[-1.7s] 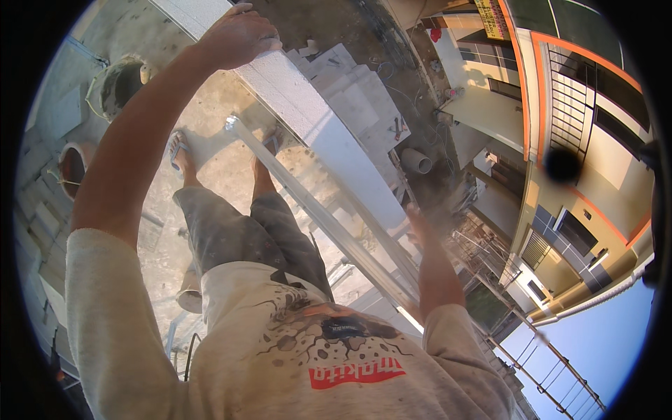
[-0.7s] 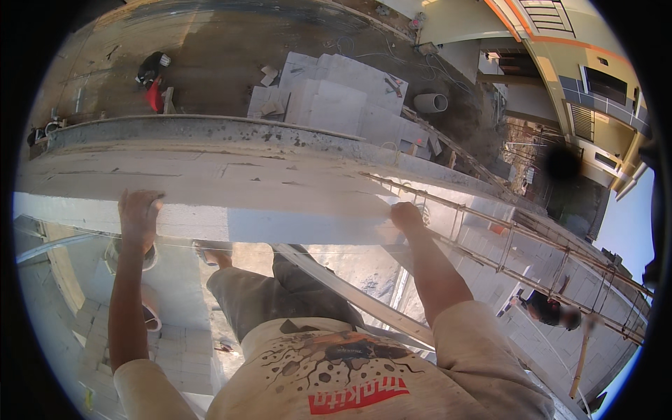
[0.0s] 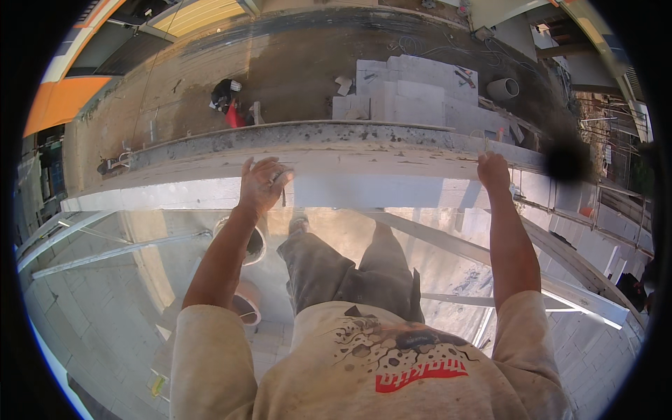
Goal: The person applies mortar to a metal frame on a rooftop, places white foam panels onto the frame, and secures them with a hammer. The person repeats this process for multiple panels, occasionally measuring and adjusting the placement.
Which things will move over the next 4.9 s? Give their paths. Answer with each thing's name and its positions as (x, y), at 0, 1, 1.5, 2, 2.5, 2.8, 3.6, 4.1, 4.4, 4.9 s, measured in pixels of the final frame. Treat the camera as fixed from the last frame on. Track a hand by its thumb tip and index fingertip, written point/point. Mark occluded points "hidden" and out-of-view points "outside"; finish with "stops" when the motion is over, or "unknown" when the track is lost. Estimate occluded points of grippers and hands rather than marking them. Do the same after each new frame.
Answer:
claw hammer: hidden (358, 284) (348, 286) (400, 290) (493, 215) (490, 217) (485, 214) (481, 215) (481, 219) (484, 221)
white lightweight block: (386, 189) (419, 180) stops
left hand: (293, 178)/(286, 172) (249, 133)/(254, 125) (244, 127)/(248, 119) (259, 135)/(253, 127) (269, 164)/(263, 161) (267, 165)/(264, 162) (269, 168)/(265, 167) (372, 151)/(359, 142) (422, 188)/(409, 169) (420, 187)/(408, 167)
right hand: (480, 155)/(486, 158) (340, 296)/(337, 300) (344, 278)/(341, 277) (387, 295)/(382, 294) (477, 230)/(474, 232) (475, 226)/(475, 230) (472, 222)/(473, 227) (473, 225)/(475, 227) (473, 226)/(475, 228) (475, 229)/(477, 232)

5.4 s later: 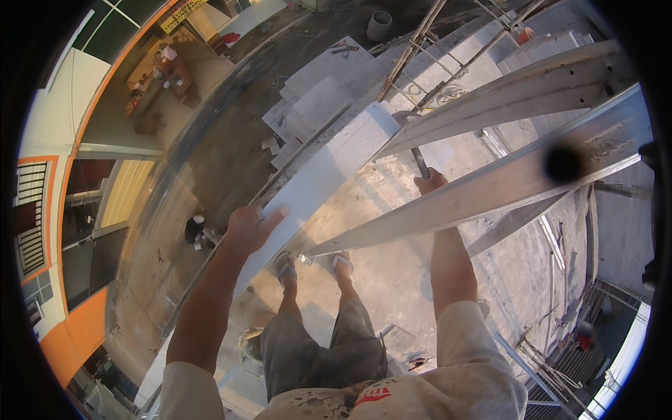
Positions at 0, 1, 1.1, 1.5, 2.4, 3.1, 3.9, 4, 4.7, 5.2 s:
claw hammer: (418, 157) (343, 242) (323, 230) (328, 305) (285, 302) (354, 217) (256, 318) (291, 335) (362, 371) (378, 352)
left hand: (283, 213)/(269, 207) (285, 198)/(284, 204) (285, 199)/(284, 204) (279, 201)/(280, 205) (280, 204)/(284, 200) (279, 200)/(281, 201) (279, 196)/(280, 199) (280, 196)/(278, 195) (412, 141)/(395, 121) (391, 143)/(390, 116)
right hand: (420, 181)/(427, 181) (316, 301)/(330, 296) (314, 288)/(326, 289) (295, 337)/(312, 327) (293, 345)/(304, 336) (318, 267)/(319, 267) (277, 344)/(291, 347) (304, 365)/(313, 366) (360, 381)/(354, 391) (381, 365)/(373, 377)

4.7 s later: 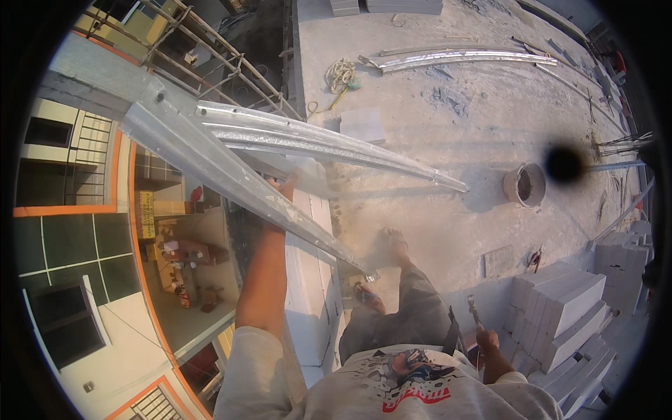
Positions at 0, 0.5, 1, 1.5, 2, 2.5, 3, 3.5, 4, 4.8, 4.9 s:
claw hammer: (476, 316) (473, 291) (483, 266) (477, 264) (480, 263) (477, 260) (472, 254) (454, 247) (443, 239) hidden hidden
left hand: (298, 173)/(284, 173) (295, 185)/(278, 175) (297, 194)/(279, 180) (298, 198)/(281, 185) (300, 202)/(292, 191) (298, 195)/(291, 184) (299, 197)/(290, 189) (297, 194)/(290, 184) (292, 198)/(292, 191) (282, 207)/(284, 208) (281, 205)/(281, 204)
right hand: (478, 325)/(484, 336) (481, 299)/(488, 313) (489, 274)/(498, 287) (485, 271)/(494, 285) (489, 272)/(497, 284) (486, 271)/(493, 284) (481, 265)/(489, 278) (464, 261)/(471, 262) (457, 256)/(460, 255) (305, 179)/(306, 181) (301, 186)/(304, 188)

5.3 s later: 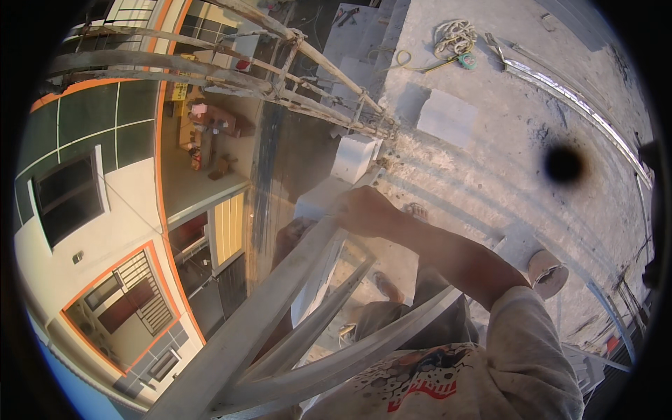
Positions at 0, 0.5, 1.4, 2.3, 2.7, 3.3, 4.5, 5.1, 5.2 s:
left hand: (317, 229)/(319, 225) (311, 225)/(317, 223) (309, 228)/(317, 225) (291, 248)/(287, 240) (277, 319)/(282, 316) (397, 375)/(403, 371) (429, 382)/(437, 373) (462, 400)/(465, 393) (468, 394)/(470, 389)
right hand: (340, 217)/(343, 212) (343, 218)/(349, 216) (342, 218)/(345, 213) (426, 190)/(432, 186) (526, 248)/(527, 250) (456, 289)/(463, 284) (315, 329)/(316, 326) (354, 392)/(353, 387) (353, 391)/(352, 386)

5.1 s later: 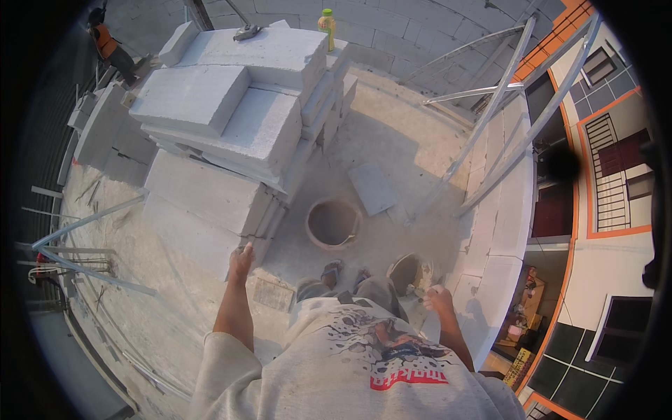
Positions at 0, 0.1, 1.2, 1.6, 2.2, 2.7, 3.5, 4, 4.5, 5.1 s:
tape measure: (248, 33) (248, 33) (248, 33) (258, 36) (347, 231) (406, 362) (431, 403) (470, 387) (446, 410) (426, 400)
left hand: (252, 245)/(254, 252) (249, 261)/(253, 268) (233, 250)/(236, 256) (220, 243)/(226, 253) (308, 209)/(321, 205) (422, 354)/(415, 364) (425, 401)/(428, 388) (464, 392)/(463, 385) (441, 414)/(442, 408) (423, 404)/(423, 398)
right hand: (429, 289)/(429, 292) (431, 285)/(430, 288) (297, 56)/(301, 41) (255, 47)/(263, 29) (334, 226)/(349, 229) (396, 362)/(409, 360) outside/(419, 418) outside outside/(328, 419) unknown

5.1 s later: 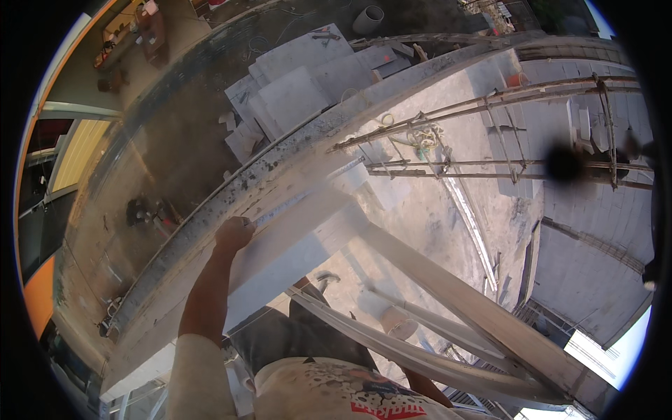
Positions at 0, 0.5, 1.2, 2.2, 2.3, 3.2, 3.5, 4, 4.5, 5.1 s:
tape measure: (245, 224) (243, 227) (207, 222) (308, 412) (315, 412) (382, 405) (384, 383) (365, 408) outside outside
left hand: (254, 228)/(249, 226) (255, 230)/(250, 230) (211, 214)/(212, 221) (306, 412)/(304, 404) (311, 411)/(310, 403) (380, 411)/(378, 408) (385, 389)/(383, 388) (370, 412)/(366, 410) outside outside

